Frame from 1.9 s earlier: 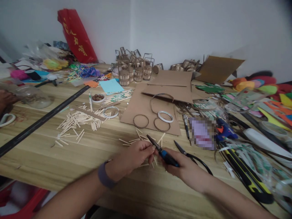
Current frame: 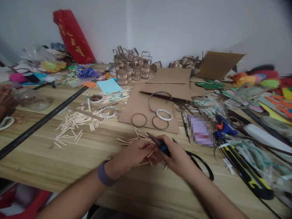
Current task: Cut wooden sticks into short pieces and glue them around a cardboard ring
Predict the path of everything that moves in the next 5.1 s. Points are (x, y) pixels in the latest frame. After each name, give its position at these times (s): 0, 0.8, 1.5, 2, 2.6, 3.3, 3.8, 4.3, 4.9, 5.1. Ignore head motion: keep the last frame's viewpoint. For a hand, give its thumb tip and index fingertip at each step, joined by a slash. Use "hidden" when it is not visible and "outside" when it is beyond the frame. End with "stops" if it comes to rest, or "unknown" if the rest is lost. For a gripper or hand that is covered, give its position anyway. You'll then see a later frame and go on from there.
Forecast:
blue-handled shears: (162, 146) (159, 147) (174, 161) (168, 159) (169, 161) (168, 160) (167, 160) (168, 159) (185, 154) (187, 156)
small bunch of wooden sticks: (152, 151) (151, 147) (155, 146) (155, 149) (157, 152) (158, 151) (157, 152) (159, 151) (173, 144) (157, 141)
left hand: (161, 146)/(159, 154) (160, 143)/(160, 147) (159, 147)/(158, 156) (163, 150)/(160, 161) (162, 155)/(159, 168) (161, 152)/(160, 164) (160, 153)/(159, 165) (159, 150)/(160, 160) (174, 143)/(172, 150) (159, 136)/(157, 145)
right hand: (157, 148)/(155, 144) (151, 152)/(153, 133) (173, 173)/(168, 169) (166, 171)/(160, 169) (165, 170)/(162, 173) (161, 170)/(160, 174) (163, 170)/(162, 171) (157, 163)/(161, 167) (170, 153)/(182, 161) (176, 159)/(185, 167)

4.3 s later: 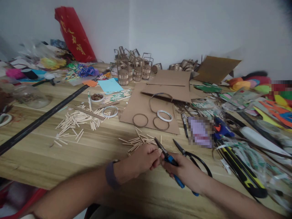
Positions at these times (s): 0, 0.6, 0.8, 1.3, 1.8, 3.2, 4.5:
blue-handled shears: (169, 159) (185, 154) (187, 155) (202, 162) (216, 166) (277, 157) hidden
small bunch of wooden sticks: (160, 151) (174, 144) (158, 141) hidden hidden hidden hidden
left hand: (160, 150)/(161, 160) (175, 143)/(173, 149) (160, 136)/(158, 145) (143, 149)/(145, 135) (154, 167)/(156, 144) (153, 165)/(156, 146) (154, 164)/(156, 146)
right hand: (159, 162)/(162, 166) (171, 153)/(182, 160) (177, 158)/(186, 166) (198, 164)/(197, 160) (208, 163)/(208, 159) (263, 153)/(275, 162) unknown

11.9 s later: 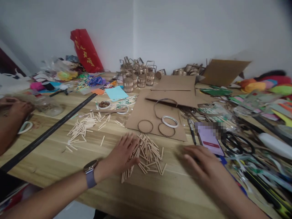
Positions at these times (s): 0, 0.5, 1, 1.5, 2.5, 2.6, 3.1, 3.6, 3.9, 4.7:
pile of short wooden sticks: (146, 155) (145, 160) (148, 159) (148, 159) (149, 161) (149, 161) (154, 159) (154, 160) stops
blue hot glue gun: (222, 163) (222, 163) (222, 163) (222, 163) (217, 164) (216, 162) (200, 144) (202, 149) (202, 147) (194, 146)
round cardboard base with rim: (145, 127) (145, 127) (145, 127) (149, 118) stops
large cardboard sheet: (156, 117) (156, 117) (156, 114) (159, 110) stops
left hand: (140, 163)/(141, 139) (157, 163)/(158, 143) (138, 130)/(140, 127) (142, 125)/(143, 123) (139, 192)/(157, 162) (137, 196)/(155, 166) (164, 177)/(170, 156) (164, 175)/(170, 155) (165, 176)/(169, 156) (183, 193)/(185, 169)
right hand: (186, 156)/(181, 150) (215, 164)/(213, 159) (181, 137)/(180, 138) (182, 132)/(180, 132) (221, 177)/(220, 171) (220, 173)/(217, 169) (191, 162)/(195, 145) (166, 167)/(167, 144) (204, 151)/(210, 154) (199, 155)/(202, 161)

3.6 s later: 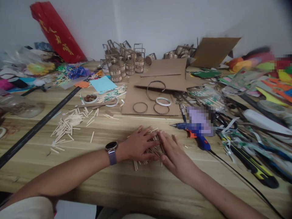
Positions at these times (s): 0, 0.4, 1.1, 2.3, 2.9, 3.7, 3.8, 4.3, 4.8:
blue hot glue gun: (194, 131) (193, 130) (186, 129) (180, 120) (182, 117) (177, 122) stops
round cardboard base with rim: (140, 108) (140, 108) (140, 108) (140, 108) (143, 123) (144, 123) (144, 124) (144, 128) (145, 124)
left hand: (159, 161)/(164, 142) (159, 162)/(163, 142) (177, 174)/(178, 152) (149, 125)/(147, 118) (139, 130)/(148, 116) (147, 130)/(145, 117) (143, 132)/(147, 117) (138, 124)/(141, 117) (145, 133)/(147, 118)
right hand: (160, 153)/(159, 132) (195, 133)/(201, 135) (191, 138)/(194, 142) (170, 130)/(169, 125) (175, 124)/(172, 123) (169, 128)/(175, 133) (169, 128)/(175, 133) (169, 128)/(173, 132) (171, 127)/(173, 131)

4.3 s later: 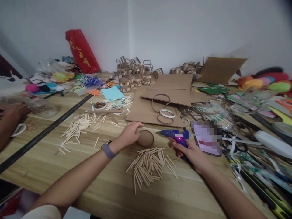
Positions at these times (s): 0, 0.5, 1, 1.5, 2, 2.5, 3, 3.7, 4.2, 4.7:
blue hot glue gun: (178, 137) (180, 136) (182, 135) (181, 135) (181, 135) (180, 136) (181, 135) (177, 145) stops
round cardboard base with rim: (146, 139) (147, 134) (142, 136) (142, 133) (143, 131) (144, 138) (145, 140) (148, 134) stops
left hand: (140, 134)/(144, 127) (146, 144)/(149, 129) (135, 134)/(148, 125) (138, 123)/(147, 128) (141, 129)/(146, 126) (142, 133)/(144, 128) (143, 150)/(153, 135) (152, 144)/(152, 128) stops
right hand: (170, 142)/(175, 146) (172, 140)/(175, 145) (174, 139)/(176, 144) (174, 140)/(177, 145) (174, 140)/(175, 144) (173, 140)/(176, 145) (175, 139)/(177, 145) (169, 146)/(174, 154) (168, 148)/(171, 152) (169, 148)/(168, 150)

